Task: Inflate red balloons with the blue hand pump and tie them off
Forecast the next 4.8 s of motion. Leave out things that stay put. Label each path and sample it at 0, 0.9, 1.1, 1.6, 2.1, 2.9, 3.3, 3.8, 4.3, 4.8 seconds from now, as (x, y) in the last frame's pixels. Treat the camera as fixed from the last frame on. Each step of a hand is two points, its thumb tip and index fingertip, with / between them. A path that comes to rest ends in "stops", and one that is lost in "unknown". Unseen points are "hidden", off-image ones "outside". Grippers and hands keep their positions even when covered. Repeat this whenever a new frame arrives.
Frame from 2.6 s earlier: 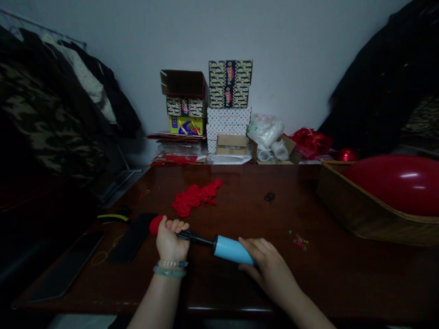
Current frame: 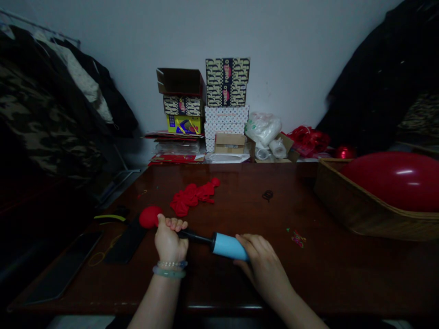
small red balloon: (150, 218) (157, 212) (150, 215) (157, 217) (162, 216) (151, 223) (166, 217) (163, 218) (147, 222) (163, 214)
left hand: (163, 212)/(168, 225) (173, 211)/(172, 226) (168, 212)/(167, 225) (171, 213)/(176, 228) (175, 213)/(181, 230) (164, 215)/(169, 230) (179, 215)/(187, 232) (175, 212)/(182, 230) (162, 213)/(166, 227) (177, 212)/(184, 230)
right hand: (241, 260)/(236, 237) (234, 272)/(231, 245) (240, 268)/(234, 243) (237, 266)/(234, 243) (235, 270)/(233, 243) (244, 259)/(242, 239) (241, 261)/(239, 241) (238, 264)/(230, 244) (244, 258)/(236, 239) (237, 264)/(232, 243)

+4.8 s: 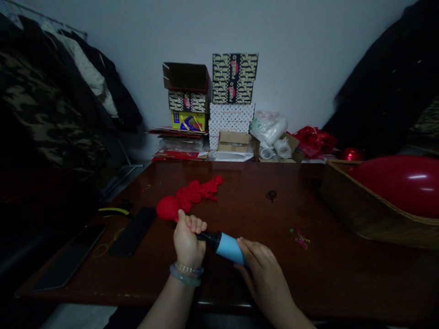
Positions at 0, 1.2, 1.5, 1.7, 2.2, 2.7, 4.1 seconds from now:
small red balloon: (168, 208) (171, 214) (167, 212) (158, 213) (162, 215) (174, 215) (165, 211)
left hand: (182, 208)/(189, 226) (185, 210)/(191, 226) (180, 209)/(187, 225) (170, 207)/(176, 222) (175, 209)/(181, 225) (187, 209)/(193, 226) (179, 206)/(182, 223)

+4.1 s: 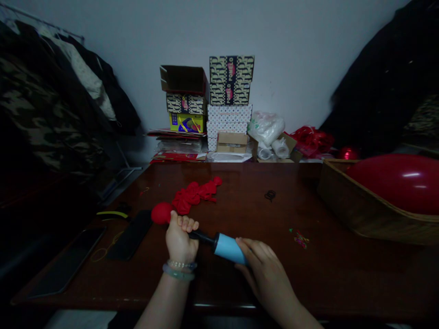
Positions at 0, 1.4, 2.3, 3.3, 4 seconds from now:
small red balloon: (162, 213) (149, 215) (156, 214) (171, 216) (155, 217)
left hand: (175, 208)/(179, 225) (163, 209)/(166, 223) (171, 208)/(173, 225) (183, 210)/(189, 228) (171, 211)/(175, 226)

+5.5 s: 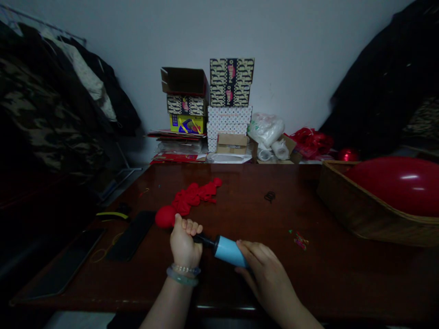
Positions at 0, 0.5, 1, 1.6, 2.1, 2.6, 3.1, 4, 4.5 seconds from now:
small red balloon: (165, 217) (152, 216) (160, 217) (161, 220) (152, 219) (168, 216) (151, 217) (166, 217) (146, 219)
left hand: (180, 212)/(184, 228) (168, 210)/(171, 226) (174, 211)/(178, 227) (175, 209)/(178, 226) (167, 211)/(170, 226) (182, 211)/(187, 229) (167, 211)/(169, 225) (181, 210)/(185, 228) (162, 211)/(163, 226)
right hand: (243, 267)/(236, 244) (244, 264)/(235, 242) (243, 263)/(235, 242) (240, 268)/(232, 244) (247, 262)/(238, 240) (241, 266)/(233, 244) (246, 261)/(238, 239) (240, 263)/(233, 242) (246, 258)/(239, 238)

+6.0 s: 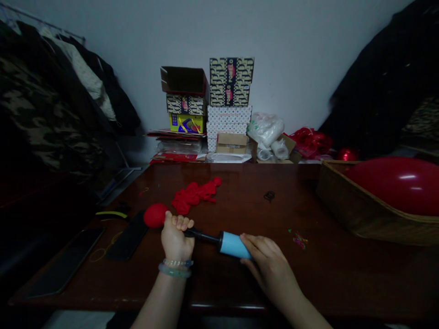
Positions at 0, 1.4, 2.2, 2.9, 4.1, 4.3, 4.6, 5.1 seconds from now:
small red balloon: (156, 216) (167, 214) (153, 216) (154, 213) (151, 213) (139, 215) (152, 219) (162, 210)
left hand: (172, 208)/(175, 225) (182, 210)/(186, 227) (167, 208)/(171, 224) (172, 208)/(174, 225) (166, 207)/(170, 224) (157, 207)/(160, 223) (168, 210)/(171, 225) (178, 206)/(181, 224)
right hand: (246, 257)/(239, 238) (242, 263)/(236, 241) (244, 260)/(237, 239) (240, 262)/(234, 239) (240, 259)/(232, 238) (245, 256)/(238, 235) (245, 257)/(239, 237) (239, 263)/(234, 241)

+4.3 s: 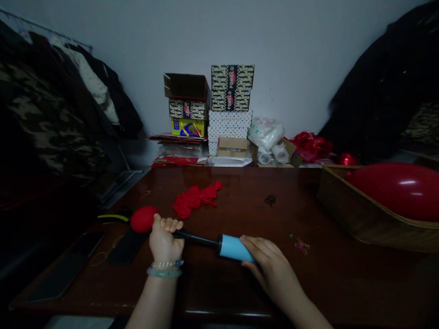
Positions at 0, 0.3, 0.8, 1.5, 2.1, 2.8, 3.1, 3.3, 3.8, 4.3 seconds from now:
small red balloon: (143, 219) (155, 223) (165, 214) (156, 217) (167, 218) (156, 219) (170, 216) (166, 216) (147, 220) (167, 218)
left hand: (160, 211)/(163, 227) (171, 215)/(174, 229) (181, 210)/(183, 228) (172, 212)/(175, 229) (180, 211)/(186, 231) (171, 211)/(176, 230) (184, 212)/(189, 232) (180, 211)/(185, 230) (162, 210)/(165, 228) (183, 212)/(187, 231)
right hand: (247, 261)/(240, 240) (247, 262)/(240, 242) (241, 268)/(235, 246) (247, 261)/(241, 241) (242, 267)/(235, 245) (248, 264)/(241, 244) (246, 264)/(240, 245) (243, 267)/(238, 246) (248, 261)/(242, 242) (245, 265)/(238, 245)

